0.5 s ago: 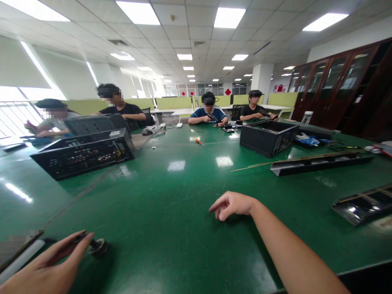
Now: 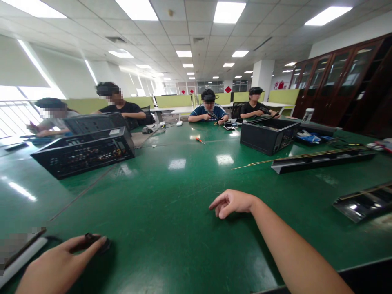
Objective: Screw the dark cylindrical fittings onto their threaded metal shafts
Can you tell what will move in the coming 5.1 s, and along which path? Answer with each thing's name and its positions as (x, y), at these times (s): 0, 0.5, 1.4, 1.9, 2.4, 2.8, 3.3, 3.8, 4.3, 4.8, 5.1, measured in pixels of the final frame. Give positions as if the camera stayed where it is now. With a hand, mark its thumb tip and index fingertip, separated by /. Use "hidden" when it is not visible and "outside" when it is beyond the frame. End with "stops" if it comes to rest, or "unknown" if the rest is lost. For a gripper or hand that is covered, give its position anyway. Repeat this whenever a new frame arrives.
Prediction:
metal shaft with round hub: (97, 246) (99, 245) (197, 209) stops
dark ribbed cylindrical fitting: hidden (94, 238) (212, 206) (213, 204) stops
right hand: (221, 221)/(209, 210) (220, 223)/(207, 208) (208, 213)/(206, 208) (208, 208)/(207, 205) stops

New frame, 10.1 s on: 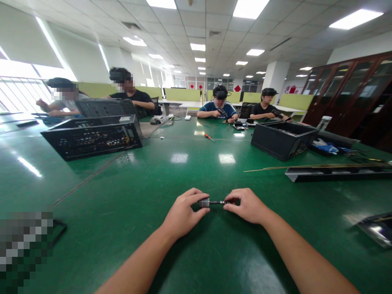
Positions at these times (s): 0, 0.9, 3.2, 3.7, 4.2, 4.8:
metal shaft with round hub: (205, 203) (202, 198) (103, 235) (103, 235) (114, 225) (210, 206)
dark ribbed cylindrical fitting: (232, 202) (232, 202) hidden hidden (99, 220) (216, 203)
right hand: (224, 206)/(223, 205) (225, 208)/(224, 205) (237, 235)/(220, 220) (236, 233)/(220, 218) (236, 233)/(220, 219) (219, 223)/(215, 201)

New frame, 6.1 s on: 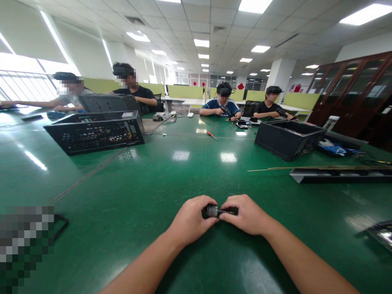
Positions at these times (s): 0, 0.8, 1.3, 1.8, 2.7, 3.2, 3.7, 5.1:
left hand: (215, 219)/(218, 208) (215, 219)/(218, 208) (215, 219)/(217, 208) (214, 219)/(217, 208) (214, 218)/(216, 207) (213, 217)/(216, 205) (213, 216)/(215, 206) (209, 213)/(211, 203)

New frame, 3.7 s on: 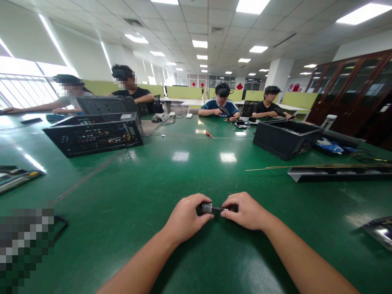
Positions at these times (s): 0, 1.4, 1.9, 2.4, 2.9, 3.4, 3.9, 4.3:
metal shaft with round hub: (208, 208) (205, 207) (204, 205) (203, 205) (185, 187) (83, 233) (86, 246) (86, 246)
dark ribbed cylindrical fitting: (231, 209) (232, 207) (233, 206) (233, 206) (232, 211) (230, 211) (238, 230) (232, 223)
left hand: (210, 216)/(212, 205) (207, 213)/(209, 203) (206, 212)/(209, 203) (206, 212)/(208, 202) (190, 192)/(188, 186) (88, 234)/(86, 231) (222, 252)/(228, 230) (231, 230)/(231, 223)
right hand: (222, 214)/(221, 213) (224, 212)/(222, 211) (225, 212)/(223, 211) (225, 212)/(224, 211) (228, 219)/(228, 217) (229, 219)/(227, 215) (247, 250)/(232, 234) (252, 255)/(231, 238)

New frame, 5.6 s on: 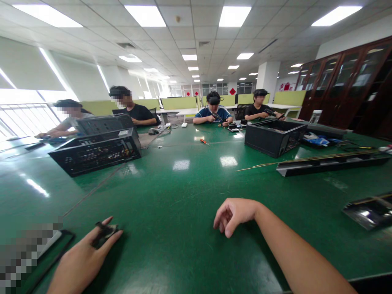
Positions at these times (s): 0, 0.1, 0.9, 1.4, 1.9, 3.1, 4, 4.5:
metal shaft with round hub: (107, 233) (137, 218) (196, 206) stops
dark ribbed cylindrical fitting: (101, 226) (136, 211) (217, 206) stops
left hand: (120, 229)/(113, 219) (149, 218)/(139, 199) (204, 214)/(209, 205) stops
right hand: (230, 242)/(215, 230) (226, 239)/(213, 226) (212, 212)/(209, 210) (211, 212)/(209, 212) stops

